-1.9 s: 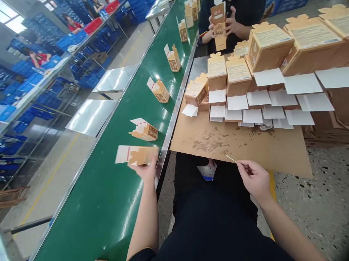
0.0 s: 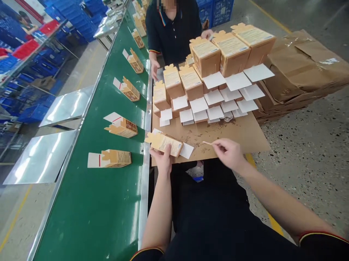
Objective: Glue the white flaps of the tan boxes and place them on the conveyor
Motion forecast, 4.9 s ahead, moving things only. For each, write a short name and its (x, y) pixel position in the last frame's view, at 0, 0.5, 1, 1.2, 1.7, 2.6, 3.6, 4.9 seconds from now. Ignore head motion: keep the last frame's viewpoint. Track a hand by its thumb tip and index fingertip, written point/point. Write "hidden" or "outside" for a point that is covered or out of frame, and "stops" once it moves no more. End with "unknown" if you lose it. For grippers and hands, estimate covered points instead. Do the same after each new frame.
thin wooden glue stick: (209, 144) (193, 157) (210, 160) (211, 159) (215, 148) (231, 122) (195, 149) (209, 154)
tan box with white flaps: (166, 144) (168, 144) (182, 147) (180, 148) (105, 178) (123, 97) stops
tan box with white flaps: (160, 96) (160, 96) (160, 96) (160, 96) (160, 96) (162, 132) (165, 142) (111, 197)
left hand: (167, 145)/(155, 143) (174, 143)/(158, 146) (188, 151)/(175, 154) (188, 152)/(175, 155) (119, 173)/(88, 190) (166, 156)/(156, 151) (171, 143)/(162, 141) (133, 182)/(110, 197)
right hand: (214, 144)/(210, 147) (197, 158)/(195, 162) (214, 161)/(211, 166) (217, 160)/(215, 164) (221, 150)/(219, 152) (235, 123)/(235, 127) (201, 150)/(198, 154) (213, 155)/(212, 158)

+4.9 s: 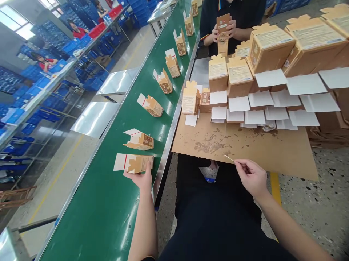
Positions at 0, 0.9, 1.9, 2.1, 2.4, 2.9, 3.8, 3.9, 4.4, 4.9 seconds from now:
thin wooden glue stick: (230, 159) (255, 161) (264, 156) (267, 158) (267, 156) (270, 158) (226, 144) (215, 146) (218, 152) (229, 164)
tan box with white flaps: (137, 163) (145, 134) (144, 133) (148, 129) (171, 118) stops
tan box with white flaps: (190, 99) (190, 99) (190, 99) (190, 99) (190, 99) (194, 109) (202, 130) (203, 130) (209, 132) (190, 136)
left hand: (152, 158)/(133, 163) (164, 137)/(165, 131) (134, 135)/(129, 135) (145, 139)/(133, 137) (150, 149)/(141, 151) unknown
right hand: (235, 160)/(232, 164) (261, 166)/(257, 167) (268, 161)/(266, 162) (271, 162)/(269, 164) (272, 160)/(269, 163) (276, 163)/(271, 165) (234, 147)/(229, 148) (220, 150)/(215, 151) (223, 156)/(217, 159) (237, 168)/(232, 171)

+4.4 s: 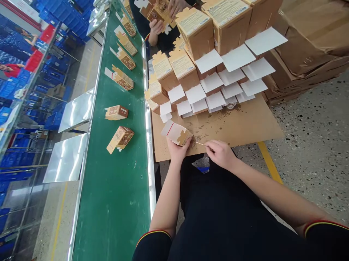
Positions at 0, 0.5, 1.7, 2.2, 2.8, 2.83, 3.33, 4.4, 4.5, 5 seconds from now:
thin wooden glue stick: (201, 144) (213, 151) (245, 131) (235, 104) (196, 139) (195, 139) (196, 144) (215, 141) (221, 139) (229, 124)
tan box with white flaps: (177, 133) (158, 145) (98, 84) stops
tan box with white flaps: (156, 90) (156, 90) (155, 110) (166, 139) (164, 139) (164, 139) (172, 136) (103, 165) stops
tan box with white flaps: hidden hidden hidden (155, 91) (155, 91) (155, 91) (155, 91) (155, 91) (155, 91) (155, 100)
left hand: (189, 138)/(173, 132) (173, 140)/(160, 139) (166, 132)/(165, 138) (169, 135)/(169, 138) (174, 135)/(164, 129) (174, 135)/(164, 130) (188, 136)/(171, 135) (132, 163)/(106, 175) (129, 159)/(112, 167) (165, 121)/(153, 123)
right hand: (206, 146)/(203, 151) (221, 152)/(218, 156) (252, 134)/(249, 135) (229, 100)/(241, 107) (200, 140)/(197, 144) (199, 140)/(197, 143) (202, 145)/(200, 150) (222, 142)/(219, 145) (226, 140)/(224, 143) (234, 126)/(232, 129)

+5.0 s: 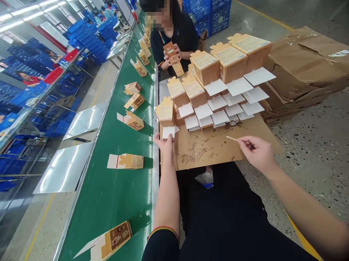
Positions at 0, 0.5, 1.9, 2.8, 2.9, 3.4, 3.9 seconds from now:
thin wooden glue stick: (232, 138) (236, 121) (213, 164) (235, 152) (231, 152) (241, 129) (226, 131)
tan box with white flaps: (166, 115) (177, 148) (185, 152) (127, 149) stops
tan box with white flaps: hidden hidden (161, 110) (161, 110) (161, 110) (159, 140) (166, 148)
left hand: (171, 134)/(159, 134) (168, 148)/(168, 148) (197, 155)/(182, 150) (150, 140)/(132, 138) (152, 122)/(144, 121) (163, 147)/(161, 141) (174, 151)/(167, 144)
right hand: (237, 141)/(235, 143) (233, 119)/(240, 124) (218, 167)/(216, 171) (240, 155)/(239, 158) (237, 155)/(235, 157) (244, 131)/(245, 135) (229, 135)/(229, 138)

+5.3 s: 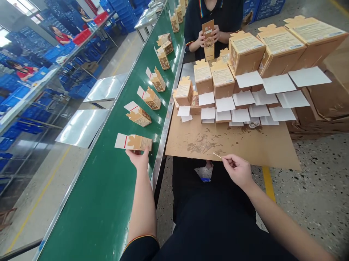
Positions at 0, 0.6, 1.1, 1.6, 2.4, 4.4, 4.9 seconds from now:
thin wooden glue stick: (218, 156) (228, 149) (264, 128) (263, 126) (202, 152) (242, 154) (258, 125)
tan box with white flaps: (137, 143) (167, 78) stops
tan box with white flaps: (184, 91) (184, 91) (180, 128) (182, 131) (187, 136) (151, 110) (151, 110)
tan box with white flaps: hidden hidden hidden (188, 90) (188, 90) (187, 99) (173, 138)
left hand: (151, 144)/(135, 143) (179, 96)/(170, 94) (183, 141)/(173, 130) unknown
right hand: (221, 158)/(221, 162) (233, 152)/(231, 156) (263, 130)/(264, 136) (264, 126)/(266, 132) (206, 154)/(204, 160) (248, 158)/(244, 161) (257, 124)/(261, 132)

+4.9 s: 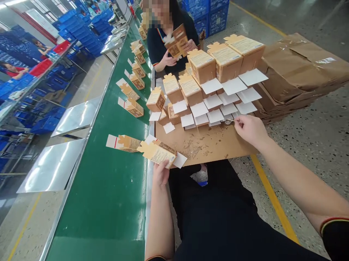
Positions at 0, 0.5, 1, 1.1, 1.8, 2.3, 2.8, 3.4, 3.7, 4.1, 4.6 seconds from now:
thin wooden glue stick: (232, 120) (223, 127) (231, 121) (216, 132) (196, 157) (208, 163) (210, 156) (233, 144) (233, 120) (232, 123) (206, 154)
tan box with white flaps: (159, 152) (165, 144) (167, 146) (168, 144) (175, 145) (167, 150) (149, 151) (125, 153) stops
tan box with white flaps: hidden hidden hidden hidden hidden (163, 105) (163, 105) (170, 141) (172, 144) (179, 148) (168, 146)
left hand: (168, 159)/(160, 147) (176, 149)/(166, 143) (178, 152)/(167, 145) (179, 150)/(168, 144) (188, 152)/(172, 145) (179, 154)/(160, 149) unknown
right hand: (231, 120)/(236, 126) (228, 129)/(228, 133) (232, 121)/(234, 126) (220, 135)/(219, 139) (201, 160)/(199, 165) (213, 164)/(212, 168) (215, 157)/(216, 161) (238, 146)/(237, 149) (232, 121)/(236, 125) (235, 125)/(237, 129) (210, 156)/(210, 160)

